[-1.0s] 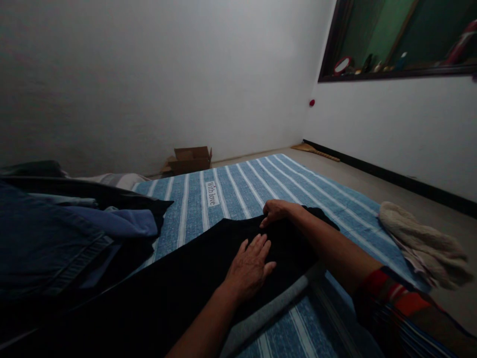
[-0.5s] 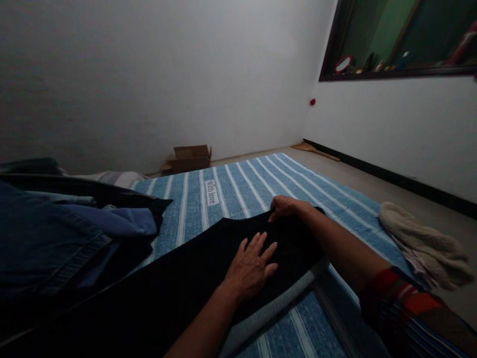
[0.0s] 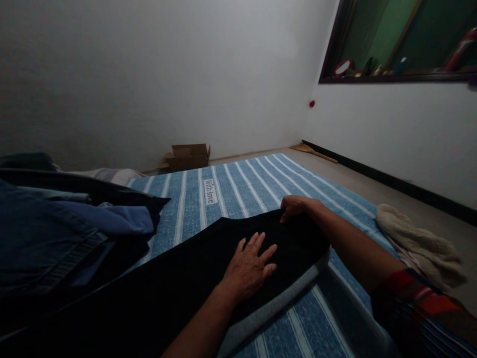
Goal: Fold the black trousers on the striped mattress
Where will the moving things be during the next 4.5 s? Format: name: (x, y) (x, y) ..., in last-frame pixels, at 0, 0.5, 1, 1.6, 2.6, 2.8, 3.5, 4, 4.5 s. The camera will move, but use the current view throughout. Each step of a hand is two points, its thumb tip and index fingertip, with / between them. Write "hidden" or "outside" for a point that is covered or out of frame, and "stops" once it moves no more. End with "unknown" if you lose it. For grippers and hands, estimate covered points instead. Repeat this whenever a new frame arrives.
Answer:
right hand: (283, 223)/(285, 218) (282, 221)/(283, 213) (283, 216)/(285, 212) (310, 279)/(294, 268) (309, 275)/(300, 275) (313, 282)/(301, 278) (269, 211)/(281, 216) (273, 211)/(276, 212) (272, 210)/(278, 213)

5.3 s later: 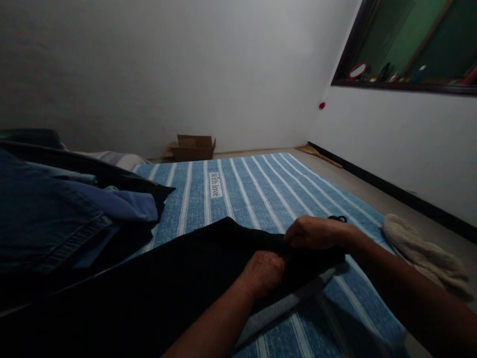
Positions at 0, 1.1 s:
right hand: (295, 244)/(292, 251) (296, 215)/(296, 214)

